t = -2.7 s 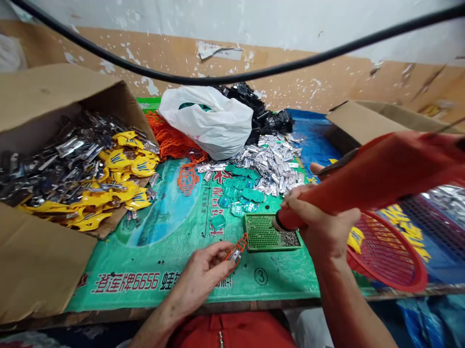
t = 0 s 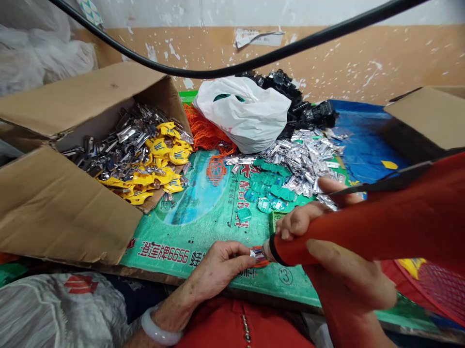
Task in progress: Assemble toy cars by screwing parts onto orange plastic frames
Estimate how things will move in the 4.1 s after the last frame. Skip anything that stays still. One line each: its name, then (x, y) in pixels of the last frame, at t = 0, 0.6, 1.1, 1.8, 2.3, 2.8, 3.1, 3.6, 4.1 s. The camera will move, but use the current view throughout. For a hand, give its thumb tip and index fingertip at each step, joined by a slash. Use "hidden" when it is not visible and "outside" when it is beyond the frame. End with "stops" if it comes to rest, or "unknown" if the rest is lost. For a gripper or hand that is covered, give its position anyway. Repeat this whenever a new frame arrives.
red electric screwdriver: (378, 222) (388, 232) (411, 231) (406, 221) (392, 222) (380, 216) (378, 215) (385, 217) (381, 215)
left hand: (260, 258)/(261, 268) (261, 266)/(264, 273) (258, 266)/(263, 253) (259, 264)/(268, 265) (264, 263)/(270, 262) (263, 259)/(270, 260) (262, 261)/(267, 258) (259, 260)/(259, 250) (260, 261)/(262, 263)
right hand: (312, 238)/(328, 194) (336, 247)/(341, 183) (328, 249)/(340, 188) (308, 239)/(331, 188) (308, 236)/(326, 187) (305, 232)/(325, 184) (311, 232)/(327, 180) (304, 231)/(317, 199) (298, 232)/(309, 212)

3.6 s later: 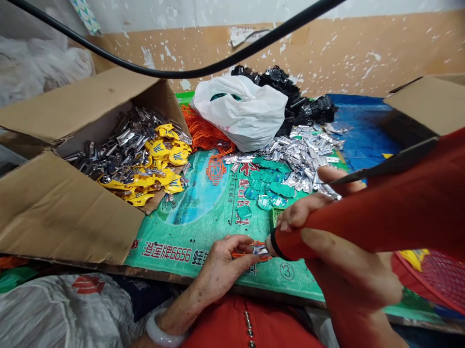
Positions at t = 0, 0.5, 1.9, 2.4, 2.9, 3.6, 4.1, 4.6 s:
red electric screwdriver: (378, 208) (374, 206) (391, 220) (364, 168) (341, 125) stops
orange plastic car frame: (251, 251) (253, 251) (254, 251) (252, 253) (242, 225) (228, 252) (194, 247) (190, 245)
silver toy car side part: (260, 249) (261, 250) (258, 254) (256, 254) (255, 239) (238, 252) (201, 240) (195, 240)
yellow toy car hood: (174, 186) (174, 186) (174, 186) (174, 186) (174, 186) (174, 186) (174, 186) (148, 193)
left hand: (260, 256)/(260, 246) (261, 257)/(263, 259) (264, 259)/(263, 269) (254, 261)/(254, 261) (239, 257)/(245, 246) (231, 231)/(248, 233) (193, 233)/(202, 217) (187, 226)/(196, 217)
right hand: (299, 224)/(312, 193) (294, 226)/(304, 206) (289, 243)/(305, 193) unknown

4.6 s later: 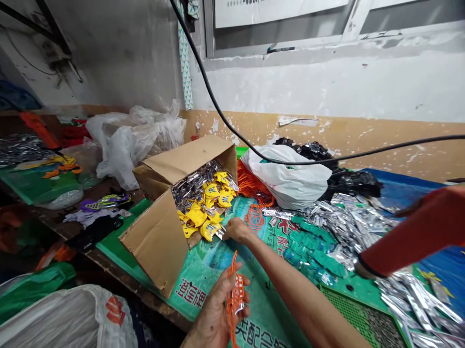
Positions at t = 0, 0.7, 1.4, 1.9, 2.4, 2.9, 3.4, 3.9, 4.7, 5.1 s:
orange plastic car frame: (233, 298) (249, 284) (276, 288) (286, 293) (278, 273) (283, 269) (282, 277) (284, 283) (280, 280) (286, 277)
silver toy car side part: (238, 294) (243, 282) hidden hidden hidden (282, 253) (280, 254) (279, 259) (279, 258) (289, 255)
silver toy car side part: (220, 233) (264, 259) (276, 283) (277, 289) (280, 282) (288, 287) (286, 304) (289, 313) (283, 306) (291, 304)
yellow toy car hood: (210, 230) (214, 242) stops
left hand: (236, 274)/(239, 266) (244, 262)/(244, 260) (266, 272)/(264, 268) (279, 289)/(282, 287) (276, 277)/(280, 279) (277, 291)/(290, 278) (268, 301)/(284, 293) (267, 310)/(282, 303) (273, 299)/(281, 298) (272, 300)/(279, 295)
right hand: (220, 226)/(222, 222) (264, 259)/(267, 259) (280, 287)/(278, 286) (280, 295)/(284, 304) (288, 288)/(288, 278) (302, 292)/(299, 288) (307, 305)/(299, 301) (309, 313)/(303, 308) (295, 307)/(290, 304) (303, 307)/(299, 303)

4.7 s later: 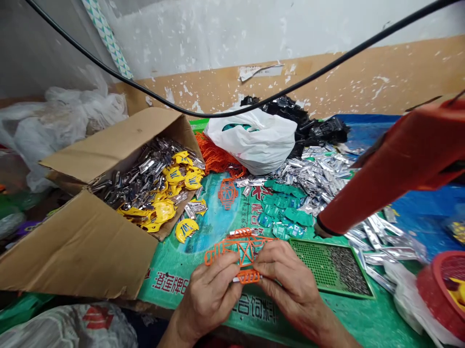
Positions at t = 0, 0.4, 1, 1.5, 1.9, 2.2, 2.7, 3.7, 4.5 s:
red electric screwdriver: (392, 169) (392, 169) (392, 169) (392, 169) (392, 169) (392, 169) (377, 152) (372, 202) (384, 204)
orange plastic car frame: (243, 254) (248, 250) (247, 250) (247, 247) (244, 280) (255, 286) (267, 281) (270, 278) (271, 281)
silver toy car side part: (241, 233) (250, 227) (252, 227) (248, 227) hidden hidden hidden hidden hidden
silver toy car side part: (246, 279) (253, 275) (249, 273) (253, 268) (251, 285) (255, 273) (263, 274) stops
left hand: (236, 275)/(244, 272) (235, 276)/(240, 271) (233, 278)/(244, 275) (237, 270)/(250, 263) (252, 291)/(245, 309) (260, 281)/(255, 289) (272, 282)/(264, 291) (273, 276)/(270, 282) (271, 280)/(268, 282)
right hand: (258, 277)/(252, 275) (265, 274)/(259, 273) (266, 272)/(257, 269) (261, 269)/(257, 270) (246, 294)/(249, 287) (274, 278)/(269, 252) (323, 185)/(335, 177) (312, 217)/(318, 218) (316, 218)/(325, 219)

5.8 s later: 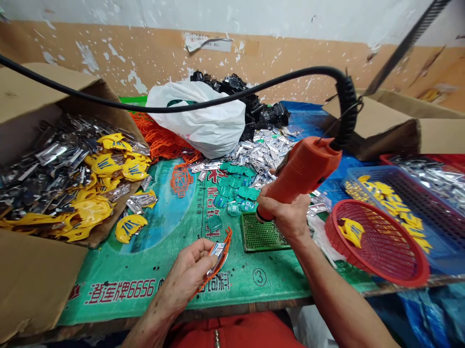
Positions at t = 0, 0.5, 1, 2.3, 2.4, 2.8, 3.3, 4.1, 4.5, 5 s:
red electric screwdriver: (299, 176) (330, 179) (340, 191) (308, 197) (309, 200) (316, 198) (327, 194) (327, 192) (319, 193) (316, 191)
orange plastic car frame: (222, 255) (222, 256) (228, 251) (225, 256) (224, 256) (225, 259) (224, 265) (223, 258) stops
left hand: (221, 256)/(220, 259) (222, 256)/(220, 258) (227, 256)/(225, 260) (229, 256)/(228, 257) (227, 256)/(226, 258) (230, 256)/(228, 258) (229, 258)/(227, 256) (225, 253)/(224, 247) (225, 252)/(225, 246) (225, 250)/(228, 244)
right hand: (258, 198)/(265, 197) (268, 205)/(276, 206) (274, 212)/(290, 181) (229, 234)/(239, 229) (228, 235)/(237, 226) (226, 236)/(239, 206) (245, 228)/(264, 179) (265, 216)/(277, 221) (262, 215)/(270, 218) (259, 216)/(268, 218)

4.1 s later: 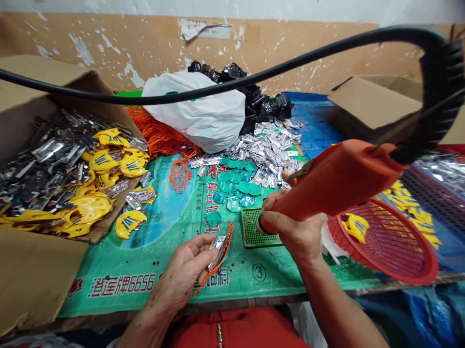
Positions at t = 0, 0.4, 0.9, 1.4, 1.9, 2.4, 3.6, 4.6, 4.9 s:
red electric screwdriver: (331, 186) (321, 187) (317, 186) (350, 173) (307, 203) (307, 201) (323, 189) (331, 182) (323, 188)
silver toy car side part: (217, 247) (217, 247) (218, 247) (222, 248) (227, 250) stops
left hand: (223, 249)/(223, 243) (223, 248)/(223, 242) (223, 246)/(227, 240) (225, 252)/(231, 243) (230, 246)/(237, 254) (228, 247)/(237, 252) (228, 239)/(238, 238) (229, 237)/(231, 249) (227, 240)/(233, 243)
right hand: (263, 212)/(276, 217) (260, 211)/(269, 214) (258, 212)/(267, 214) (270, 208)/(281, 210) (240, 244)/(250, 192) (228, 250)/(241, 250) (233, 233)/(244, 233) (235, 225)/(253, 218) (234, 231)/(249, 222)

